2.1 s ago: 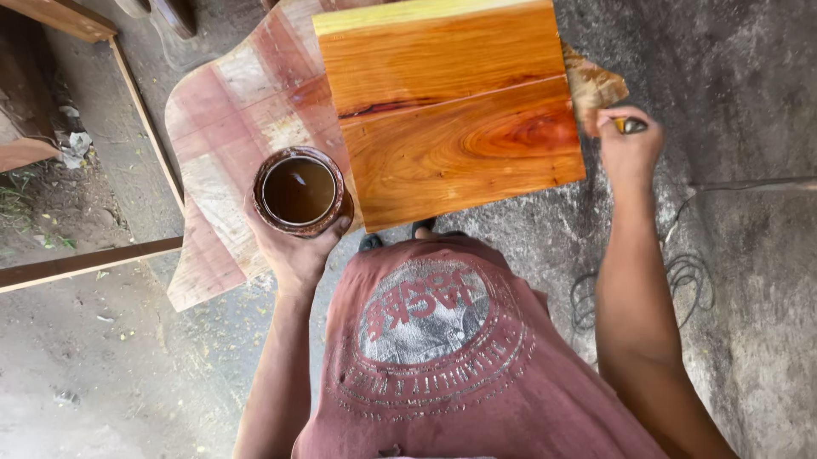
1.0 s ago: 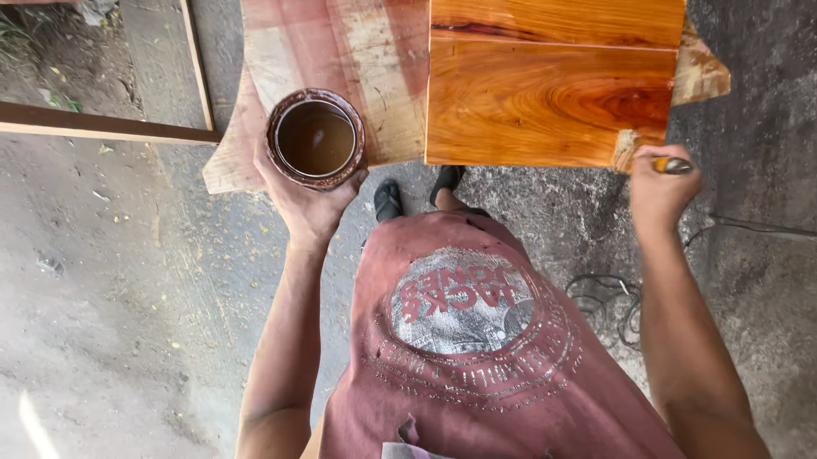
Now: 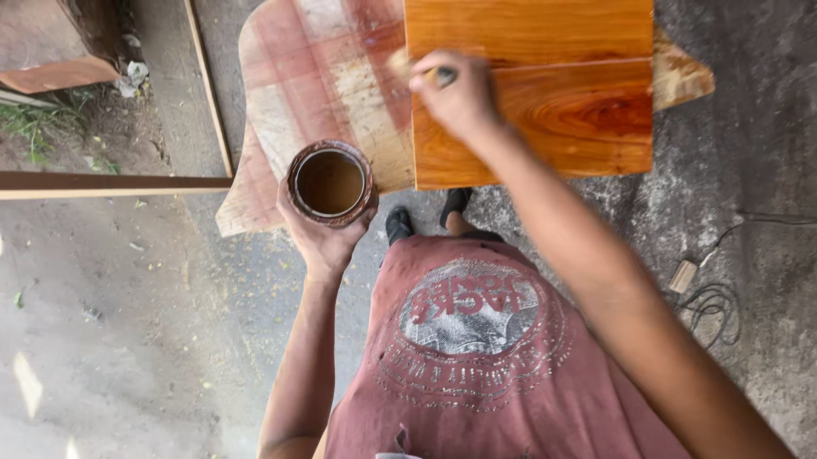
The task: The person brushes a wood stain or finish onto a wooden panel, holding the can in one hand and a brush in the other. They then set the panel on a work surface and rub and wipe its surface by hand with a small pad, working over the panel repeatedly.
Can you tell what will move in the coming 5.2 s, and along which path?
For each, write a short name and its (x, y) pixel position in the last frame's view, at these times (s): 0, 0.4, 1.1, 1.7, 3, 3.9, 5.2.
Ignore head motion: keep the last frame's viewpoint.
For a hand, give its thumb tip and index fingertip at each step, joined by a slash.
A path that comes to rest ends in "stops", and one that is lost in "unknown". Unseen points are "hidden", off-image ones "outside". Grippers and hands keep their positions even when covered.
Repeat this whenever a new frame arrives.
orange can of wood stain: (331, 184) (323, 187) (399, 214) (402, 203) outside outside hidden
paintbrush with orange and black handle: (424, 71) (679, 53) (661, 69) (639, 148) outside outside hidden
left hand: (374, 200)/(295, 170) (368, 208)/(283, 178) (441, 225)/(351, 220) (446, 207)/(354, 207) outside outside (696, 43)/(662, 75)
right hand: (421, 77)/(427, 69) (654, 39)/(658, 48) (647, 74)/(653, 87) (629, 154)/(636, 142) outside outside unknown

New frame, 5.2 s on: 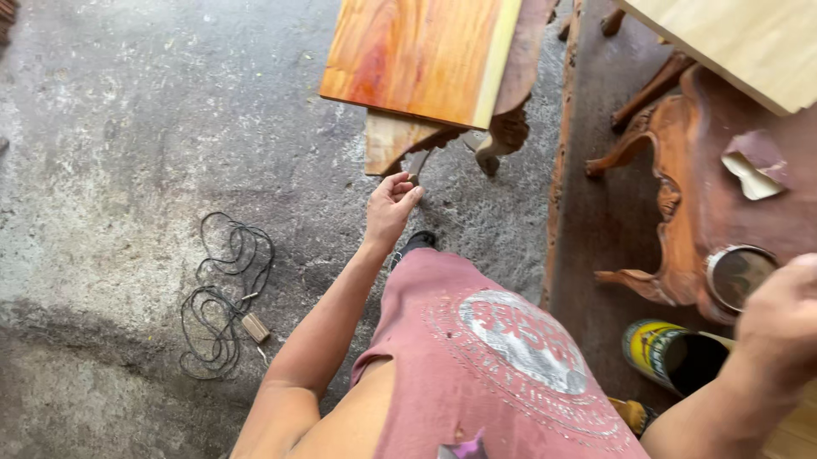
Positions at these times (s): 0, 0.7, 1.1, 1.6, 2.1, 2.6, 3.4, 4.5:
orange stained wooden panel: (421, 54) (428, 69) (426, 49) (426, 41) (401, 55) (449, 211) (450, 352) (469, 337)
left hand: (420, 188)/(408, 172) (346, 71)/(350, 85) (364, 52)/(366, 62) (377, 97)/(380, 91) (334, 105)/(339, 96) (393, 176)/(400, 181) (420, 223)/(423, 221) (391, 230)/(400, 207)

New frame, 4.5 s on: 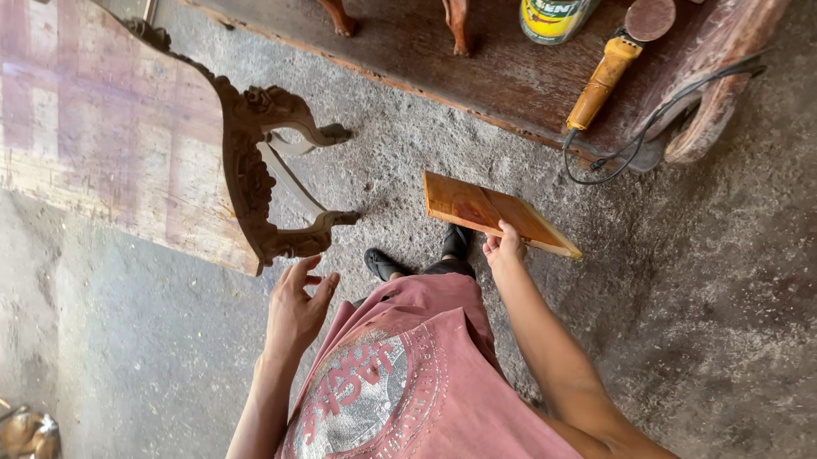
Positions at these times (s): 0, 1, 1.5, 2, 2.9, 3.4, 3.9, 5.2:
orange stained wooden panel: (498, 214) (486, 169) (489, 134) stops
two-tone tan wooden panel: outside outside outside outside outside outside hidden (479, 168)
left hand: (336, 276)/(318, 258) (342, 302)/(325, 293) (334, 283)/(320, 264) (337, 235)/(335, 215) (383, 194)/(364, 181) (384, 198)/(364, 186) (390, 186)/(371, 167) (329, 299)/(312, 285)
right hand: (502, 208)/(500, 215) (490, 154)/(484, 163) (446, 147)/(446, 153) (402, 188)/(410, 161) outside outside unknown

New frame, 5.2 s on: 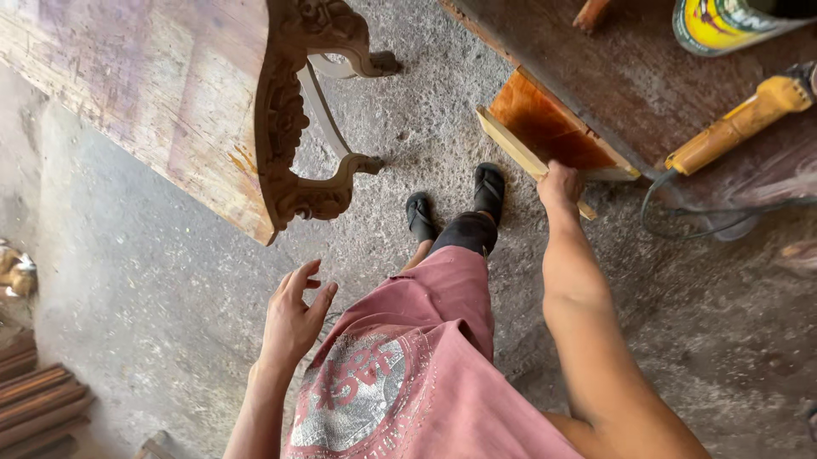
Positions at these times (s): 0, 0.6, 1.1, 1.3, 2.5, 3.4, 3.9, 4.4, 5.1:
pale unfinished wooden panel: outside outside outside outside (92, 81) outside outside stops
folded reddish sandpaper pad: outside outside outside outside outside outside outside outside (23, 109)
left hand: (333, 286)/(317, 262) (392, 195)/(382, 203) (301, 238)/(295, 229) (295, 288)/(284, 274) (148, 293)/(152, 276) (79, 135)/(82, 115) (70, 106)/(73, 79) (69, 104)/(45, 63) (38, 124)/(60, 102)
right hand: (540, 166)/(544, 163) (476, 121)/(495, 128) outside outside (192, 72)/(219, 9) outside outside outside (22, 115)/(52, 99)

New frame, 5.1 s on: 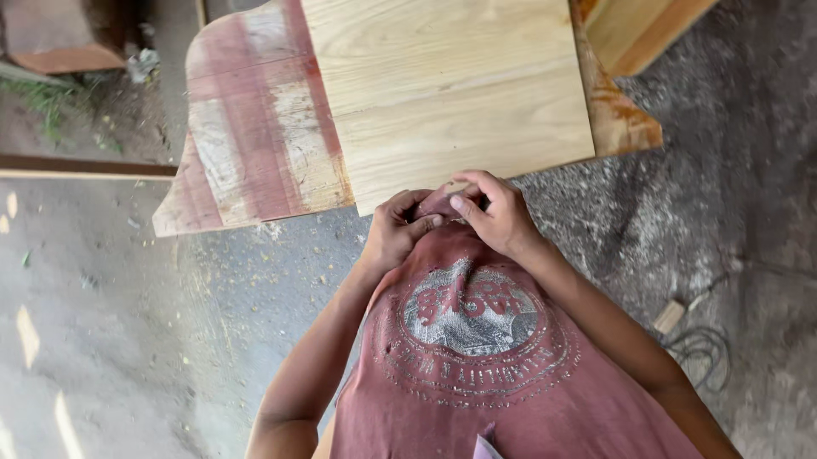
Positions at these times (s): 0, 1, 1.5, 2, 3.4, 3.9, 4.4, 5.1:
pale unfinished wooden panel: (449, 87) (520, 95) (464, 146) (406, 104) (497, 144) (495, 146) (494, 140) (489, 138)
folded reddish sandpaper pad: (447, 201) (672, 187) (702, 180) (746, 172) (457, 238) (570, 217) (645, 238) (646, 213)
left hand: (441, 222)/(437, 197) (420, 195)/(422, 164) (431, 255)/(436, 215) (327, 87)/(304, 83) (463, 117)/(448, 71) stops
right hand: (457, 200)/(460, 176) (649, 187)/(654, 168) (678, 184)/(686, 154) (723, 170)/(729, 140) (471, 246)/(452, 223) (543, 229)/(538, 210) (633, 238)/(632, 229) (619, 204)/(634, 187)

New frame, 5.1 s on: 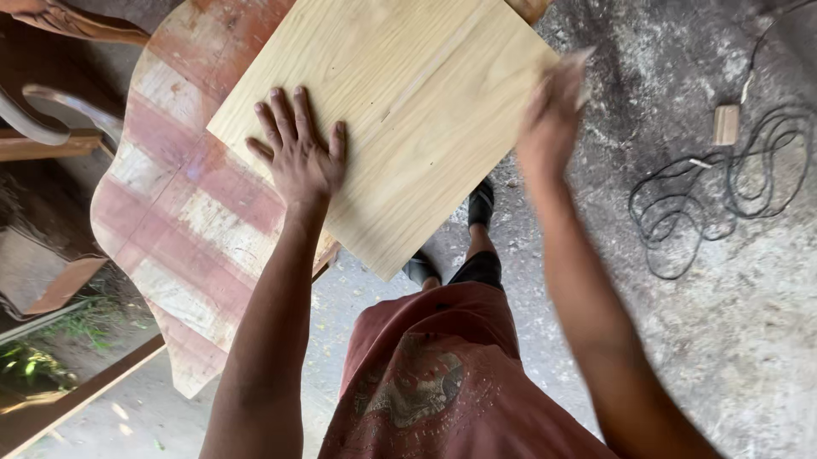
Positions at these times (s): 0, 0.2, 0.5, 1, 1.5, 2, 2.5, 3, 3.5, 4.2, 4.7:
pale unfinished wooden panel: (387, 112) (391, 111) (379, 104) (411, 79) (423, 79) (418, 85) (394, 87) (343, 100) (90, 184) (148, 62) (132, 106)
folded reddish sandpaper pad: (569, 77) (537, 95) (553, 60) (547, 185) (557, 127) (557, 71) (506, 43) outside (310, 69) outside hidden
left hand: (341, 122)/(294, 87) (339, 120)/(294, 86) (338, 123)/(295, 89) (418, 56)/outside (417, 55)/outside (412, 63)/(378, 7) (339, 199)/(308, 208) (377, 242)/(359, 253) (89, 322)/(55, 316) (135, 271)/(116, 252) (143, 263)/(128, 247)
right hand: (539, 86)/(546, 56) (507, 103)/(515, 79) (545, 65)/(548, 37) (546, 191)/(548, 166) (551, 126)/(554, 110) (553, 69)/(557, 42) (491, 57)/(476, 39) (393, 23)/outside (307, 92)/(249, 9) (37, 360)/outside outside

